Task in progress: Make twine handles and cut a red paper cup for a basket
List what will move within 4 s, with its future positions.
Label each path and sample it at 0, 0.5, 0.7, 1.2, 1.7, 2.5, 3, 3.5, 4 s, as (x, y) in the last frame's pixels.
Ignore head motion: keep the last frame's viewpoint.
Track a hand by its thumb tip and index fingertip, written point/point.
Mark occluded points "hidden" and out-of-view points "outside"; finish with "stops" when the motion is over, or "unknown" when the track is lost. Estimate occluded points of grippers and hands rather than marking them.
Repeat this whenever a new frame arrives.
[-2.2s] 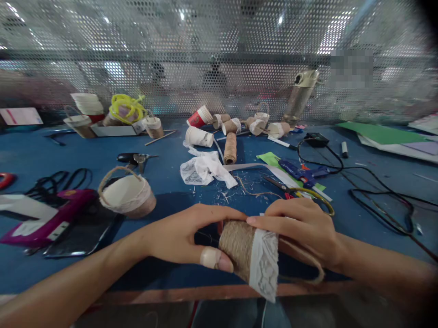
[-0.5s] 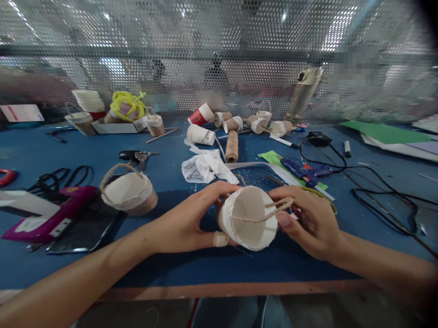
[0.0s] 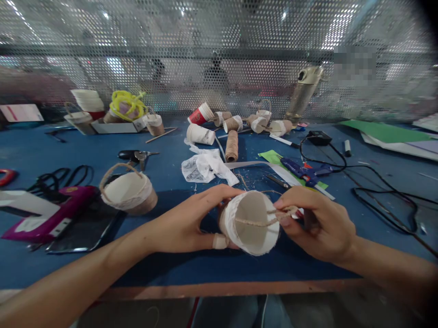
twine-wrapped cup basket with lace trim: (250, 221) (263, 236) (263, 242) (271, 201) (260, 203) (242, 221) (240, 209) stops
left hand: (238, 251)/(247, 199) (236, 245)/(251, 202) (236, 233)/(249, 203) (230, 216)/(245, 195) (237, 228)/(242, 194) (234, 260)/(251, 202) (235, 243)/(245, 187) (233, 248)/(243, 187) (239, 244)/(243, 187)
right hand: (277, 212)/(275, 215) (300, 201)/(287, 209) (293, 202)/(282, 212) (315, 169)/(301, 185) (308, 181)/(294, 194) (290, 205)/(289, 191) (276, 212)/(281, 210) (278, 231)/(295, 232) (278, 243)/(274, 221)

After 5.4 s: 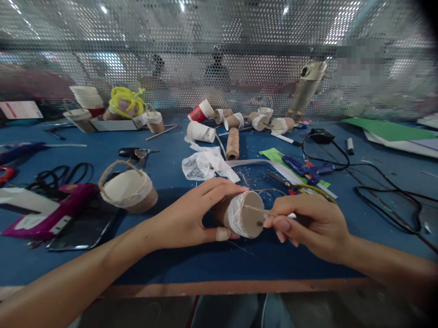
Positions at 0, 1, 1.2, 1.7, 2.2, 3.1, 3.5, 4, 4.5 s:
twine-wrapped cup basket with lace trim: (242, 213) (250, 235) (245, 227) (244, 199) (246, 202) (253, 212) (254, 137) (230, 117) (230, 119)
left hand: (236, 239)/(249, 192) (241, 259)/(252, 206) (237, 256)/(248, 203) (236, 243)/(245, 174) (237, 253)/(249, 180) (239, 251)/(250, 183) (241, 237)/(245, 174) (244, 247)/(255, 192) (237, 239)/(249, 193)
right hand: (270, 222)/(269, 233) (280, 218)/(275, 226) (280, 230)/(274, 234) (278, 232)/(277, 237) (277, 241)/(270, 242) (283, 208)/(278, 222) (271, 101)/(270, 124) (221, 102)/(221, 97) (199, 109)/(202, 107)

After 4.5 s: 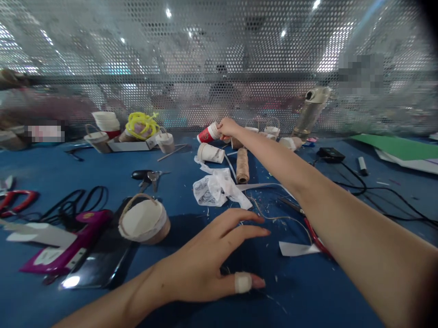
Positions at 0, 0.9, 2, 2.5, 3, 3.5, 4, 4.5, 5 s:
red paper cup: (209, 133) (225, 112) (251, 241) (249, 235) (210, 190) (186, 200) (203, 213) stops
short thin twine strand: (276, 309) (276, 309) (276, 309) (276, 309) (276, 309) (276, 309) (258, 253) (273, 236) (271, 262)
left hand: (264, 290)/(273, 236) (256, 266)/(269, 243) (263, 279)/(259, 216) (248, 253)/(254, 208) (207, 205)/(233, 185) (223, 211)/(230, 195) (232, 216)/(241, 212) (245, 232)/(251, 221) (238, 224)/(254, 217)
right hand: (210, 132)/(213, 130) (229, 106)/(232, 113) (278, 264)/(272, 266) (280, 253)/(267, 253) (259, 303)/(253, 279) (272, 269)/(268, 272) (279, 242)/(277, 246) (281, 238)/(274, 241) (288, 219)/(283, 219)

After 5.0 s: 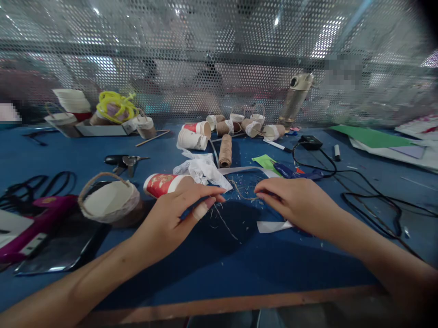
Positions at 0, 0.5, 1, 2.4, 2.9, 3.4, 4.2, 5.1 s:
short thin twine strand: (226, 224) (199, 240) (207, 243) (237, 219) (236, 221) (239, 224) (233, 211) (232, 214)
blue hot glue gun: (294, 171) (294, 171) (294, 171) hidden hidden hidden (299, 177) (271, 183)
left hand: (209, 200)/(224, 193) (210, 210)/(232, 212) (221, 218)/(239, 217) (230, 222)/(238, 226) (231, 223)/(237, 225) (234, 226)/(233, 237) (227, 216)/(223, 224) (228, 220)/(224, 226)
right hand: (261, 196)/(257, 197) (277, 203)/(269, 205) (253, 204)/(247, 207) (231, 232)/(235, 246) (230, 237)/(237, 244) (229, 245)/(229, 246) (313, 182)/(296, 168) (241, 204)/(253, 203)

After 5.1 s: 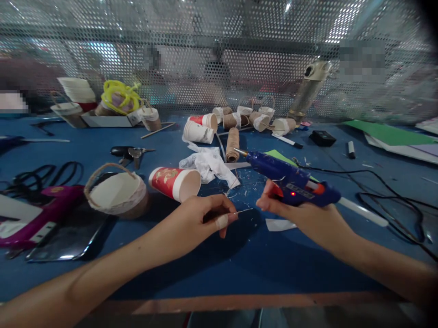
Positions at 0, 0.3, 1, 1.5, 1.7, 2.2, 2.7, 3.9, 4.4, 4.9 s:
short thin twine strand: (242, 210) (242, 216) (243, 211) (244, 221) (240, 225) (242, 227) (244, 225) stops
blue hot glue gun: (291, 179) (278, 188) (291, 184) (279, 201) (274, 205) (312, 193) (310, 214) hidden (317, 234) (315, 236)
left hand: (238, 216)/(232, 222) (239, 220)/(235, 227) (236, 204)/(236, 210) (231, 226)/(236, 227) (230, 224)/(231, 225) (229, 226)/(227, 228) (230, 226)/(229, 228) (232, 221)/(231, 224) stops
right hand: (254, 201)/(265, 200) (241, 214)/(246, 206) (252, 204)/(259, 206) (254, 215)/(258, 212) (252, 215)/(258, 214) (280, 196)/(284, 194) (300, 209)/(291, 205) unknown

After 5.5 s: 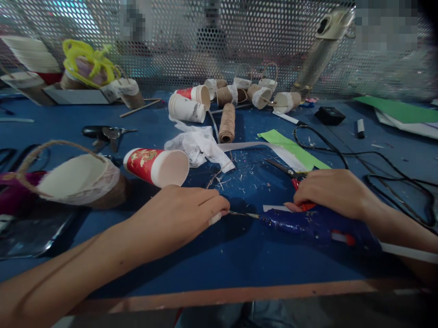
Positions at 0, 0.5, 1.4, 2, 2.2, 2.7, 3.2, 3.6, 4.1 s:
short thin twine strand: (238, 213) (238, 213) (237, 213) (237, 210) (237, 211) (236, 211) (237, 210) (236, 210) (238, 203)
blue hot glue gun: (320, 226) (319, 226) (316, 218) (312, 210) (310, 210) (311, 208) (309, 208) (310, 204) (322, 192)
right hand: (289, 204)/(296, 211) (291, 203)/(296, 211) (286, 198)/(295, 203) (307, 210)/(301, 205) (306, 210)/(300, 204) (303, 210)/(300, 205) (303, 210)/(300, 205) (298, 208)/(303, 207) (295, 201)/(309, 202)

